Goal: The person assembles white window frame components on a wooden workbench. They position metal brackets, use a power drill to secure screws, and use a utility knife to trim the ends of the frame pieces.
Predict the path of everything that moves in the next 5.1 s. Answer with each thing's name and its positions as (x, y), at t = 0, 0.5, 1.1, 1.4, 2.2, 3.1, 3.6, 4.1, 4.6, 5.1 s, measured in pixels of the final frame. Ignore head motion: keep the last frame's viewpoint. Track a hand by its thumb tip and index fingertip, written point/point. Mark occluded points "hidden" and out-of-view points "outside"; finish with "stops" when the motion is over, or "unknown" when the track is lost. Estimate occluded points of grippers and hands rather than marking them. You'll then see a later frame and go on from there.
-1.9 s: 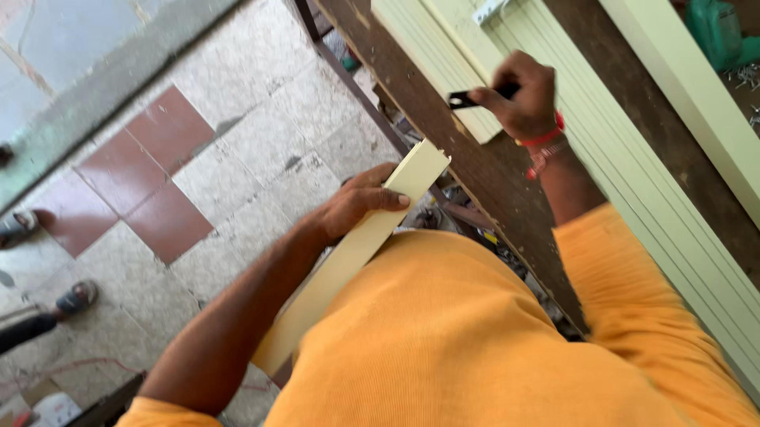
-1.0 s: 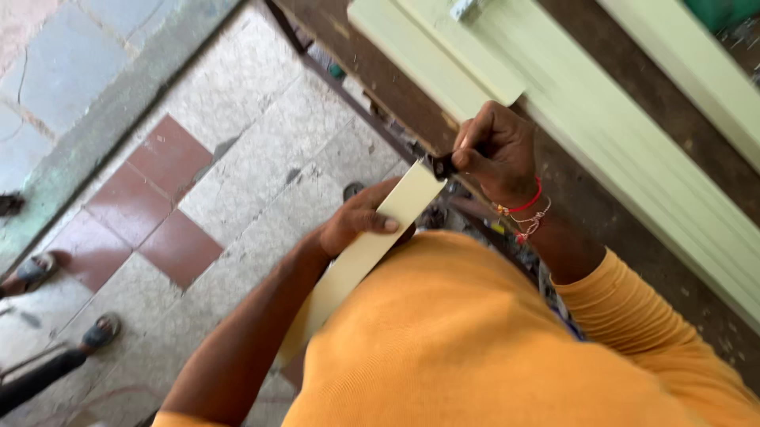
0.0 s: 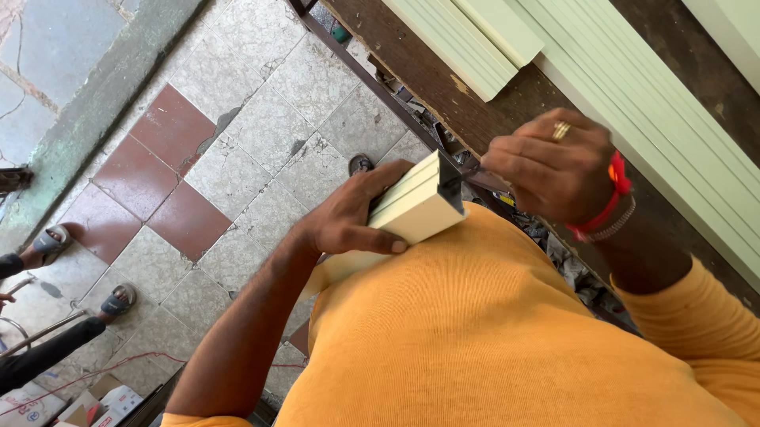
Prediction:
black hacksaw blade: (481, 171) (474, 173) (512, 106) (521, 114) (523, 110) (486, 161) (548, 139) (499, 122) (529, 110) (608, 150)
short cream hollow frame piece: (386, 225) (390, 223) (361, 223) (366, 220) (370, 220) (373, 219) (398, 217) (378, 221) (382, 219) (398, 204)
left hand: (402, 243)/(427, 173) (405, 247)/(423, 173) (414, 244)/(425, 160) (410, 247)/(424, 162) (413, 246)/(427, 163) (409, 247)/(424, 170) (409, 251)/(442, 168) (414, 262)/(451, 183) (414, 252)/(446, 175) (410, 237)/(424, 154)
right hand: (493, 150)/(493, 163) (493, 150)/(488, 156) (490, 113)/(518, 93) (496, 120)/(510, 102) (494, 130)/(500, 122) (464, 177)/(473, 158) (476, 168)/(483, 154) (474, 169)/(471, 169) (487, 95)/(494, 104) (526, 161)/(519, 161)

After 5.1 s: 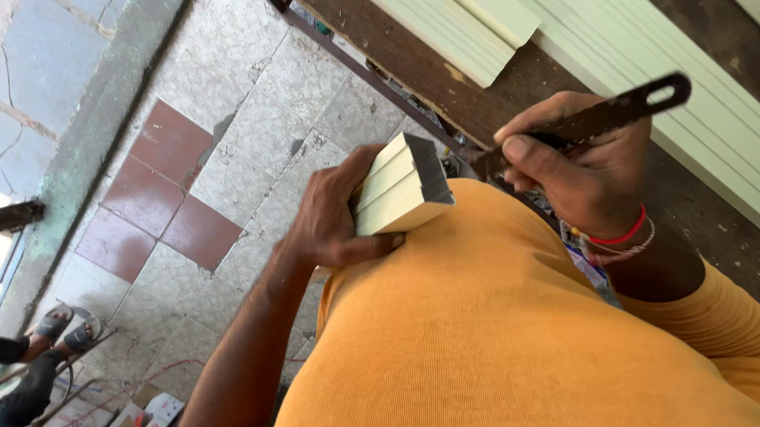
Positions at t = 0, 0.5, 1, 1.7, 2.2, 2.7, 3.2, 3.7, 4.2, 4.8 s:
black hacksaw blade: (579, 125) (540, 137) (525, 160) (548, 119) (480, 156) (444, 134) (576, 115) (554, 113) (552, 126) (554, 149)
short cream hollow frame piece: (378, 204) (376, 202) (361, 205) (345, 177) (336, 150) (372, 76) (360, 121) (375, 186) (368, 182) (353, 197)
left hand: (394, 236)/(398, 150) (395, 228)/(391, 144) (398, 216)/(371, 138) (393, 205)/(399, 137) (385, 185)/(393, 104) (320, 62)/(346, 53) (366, 153)/(361, 83) (402, 216)/(404, 152) (424, 218)/(398, 157) (414, 217)/(403, 152)
right hand: (497, 145)/(491, 146) (488, 149)/(486, 148) (482, 151)/(483, 145) (505, 119)/(496, 101) (421, 128)/(427, 117) (432, 145)/(429, 139) (557, 109)/(562, 82) (572, 117)/(551, 89) (540, 127)/(545, 116) (545, 142)/(558, 127)

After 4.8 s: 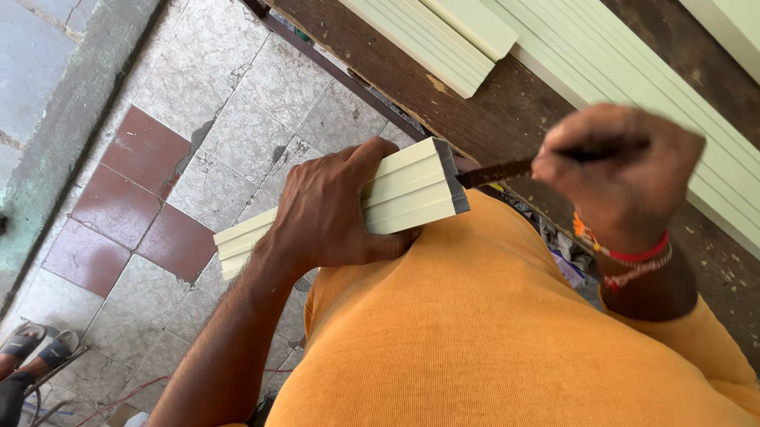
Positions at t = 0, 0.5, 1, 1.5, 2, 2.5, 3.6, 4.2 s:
black hacksaw blade: (549, 163) (496, 86) (487, 121) (486, 95) (529, 252) (512, 215) (529, 94) (536, 58)
short cream hollow frame piece: (344, 210) (398, 203) hidden hidden hidden hidden (648, 23) (660, 16)
left hand: (407, 230)/(395, 163) (414, 240)/(402, 163) (407, 243)/(404, 170) (408, 239)/(402, 169) (411, 234)/(399, 168) (413, 241)/(403, 182) (486, 58)/(522, 2) (485, 69)/(516, 16)
right hand: (540, 156)/(552, 140) (486, 71)/(477, 87) (469, 111)/(470, 131) (468, 87)/(466, 98) (489, 254)/(489, 237) (488, 221)/(487, 209) (531, 98)/(529, 99) (528, 79)/(528, 83)

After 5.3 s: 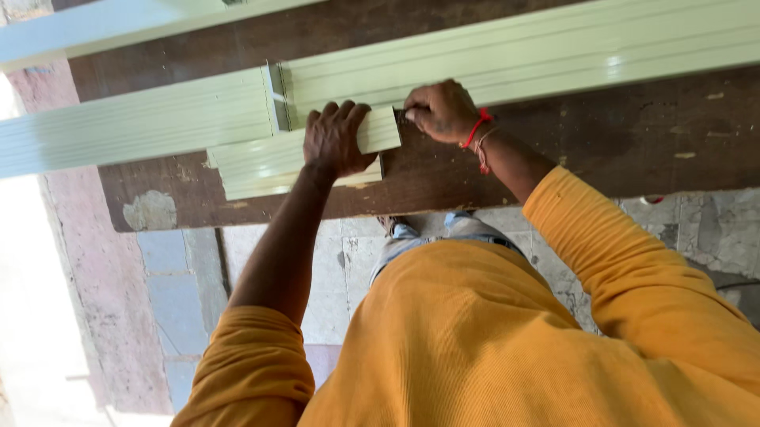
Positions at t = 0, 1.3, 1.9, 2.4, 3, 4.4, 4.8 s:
black hacksaw blade: (406, 113) (527, 138) (447, 129) (443, 136) (413, 138) (186, 245) (172, 263)
short cream hollow frame piece: (306, 147) (198, 132) stops
short cream hollow frame piece: (283, 157) (283, 157) (202, 134) (64, 224) (102, 209) (241, 248) (261, 245)
left hand: (377, 156)/(364, 112) (291, 105)/(277, 74) (230, 153)/(200, 132) (53, 215)/(26, 225) (124, 214)/(98, 208) (266, 214)/(264, 208) (286, 219)/(290, 214)
right hand: (408, 125)/(407, 123) (521, 146)/(525, 141) (445, 142)/(449, 129) (442, 148)/(448, 141) (409, 150)/(415, 141) (189, 248)/(177, 242) (163, 263)/(159, 260)

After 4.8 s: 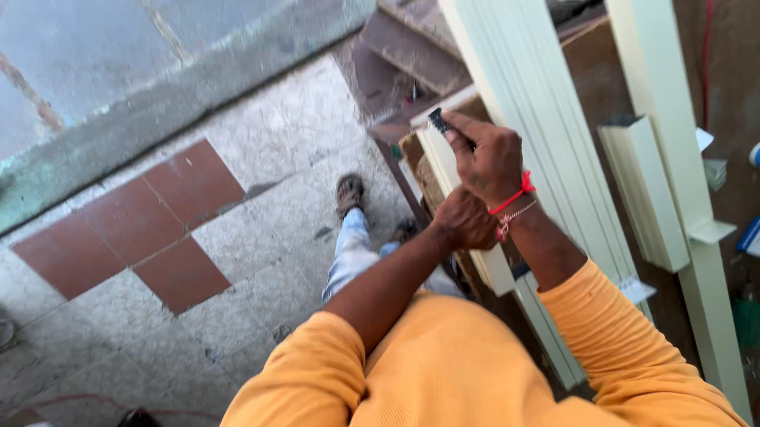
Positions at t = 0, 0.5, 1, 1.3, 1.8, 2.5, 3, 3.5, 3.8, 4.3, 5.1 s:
black hacksaw blade: (451, 130) (453, 87) (453, 118) (453, 136) (450, 132) (479, 92) (496, 156) (466, 135) (456, 147) (425, 120) (538, 190)
short cream hollow frame piece: (465, 208) (469, 203) (466, 195) (468, 203) (476, 194) (483, 196) (477, 200) (480, 204) (478, 209) (471, 206) (493, 199)
left hand: (497, 223)/(490, 213) (501, 225)/(489, 209) (507, 217)/(503, 195) (505, 219)/(501, 197) (504, 212)/(502, 193) (507, 213)/(511, 194) (509, 215)/(520, 194) (512, 217)/(517, 195) (511, 217)/(514, 199) (505, 214)/(509, 198) (474, 205)/(480, 191)
right hand: (447, 115)/(442, 99) (449, 95)/(448, 84) (458, 90)/(456, 87) (445, 139)/(451, 115) (448, 141)/(453, 119) (462, 95)/(471, 84) (486, 159)/(492, 138) (455, 127)/(458, 108) (446, 144)/(446, 125) (427, 133)/(427, 113) (497, 199)/(538, 173)

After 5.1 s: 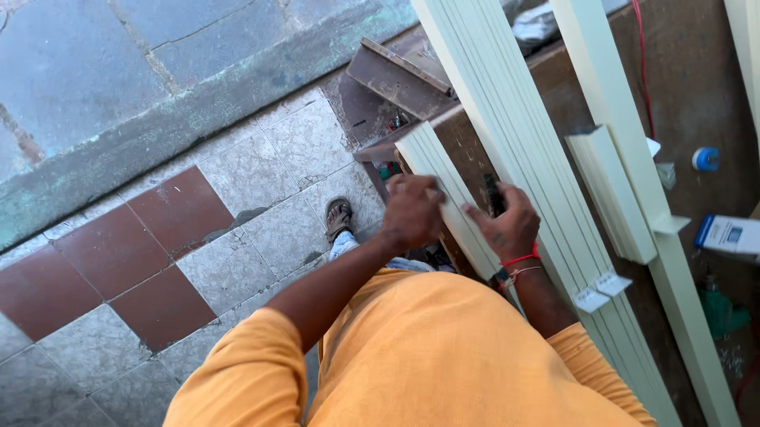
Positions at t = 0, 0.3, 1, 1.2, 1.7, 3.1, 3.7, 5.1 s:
black hacksaw blade: (494, 196) (468, 192) (442, 109) (442, 103) (465, 36) (322, 138) (311, 173) (251, 170)
short cream hollow frame piece: (456, 204) (428, 166) (326, 130) (307, 167) (290, 70) (229, 219) (208, 233) (210, 208)
left hand: (439, 211)/(444, 197) (426, 139)/(398, 138) (388, 136)/(363, 56) (360, 146)/(339, 85) (318, 62)/(288, 17) (279, 208)/(221, 156) (281, 199)/(212, 151) (288, 182)/(223, 130)
right hand: (459, 204)/(494, 182) (448, 211)/(469, 174) (432, 114)/(425, 105) (433, 93)/(419, 99) (456, 7)/(430, 6) (328, 150)/(305, 112) (323, 189)/(286, 150) (283, 179)/(237, 157)

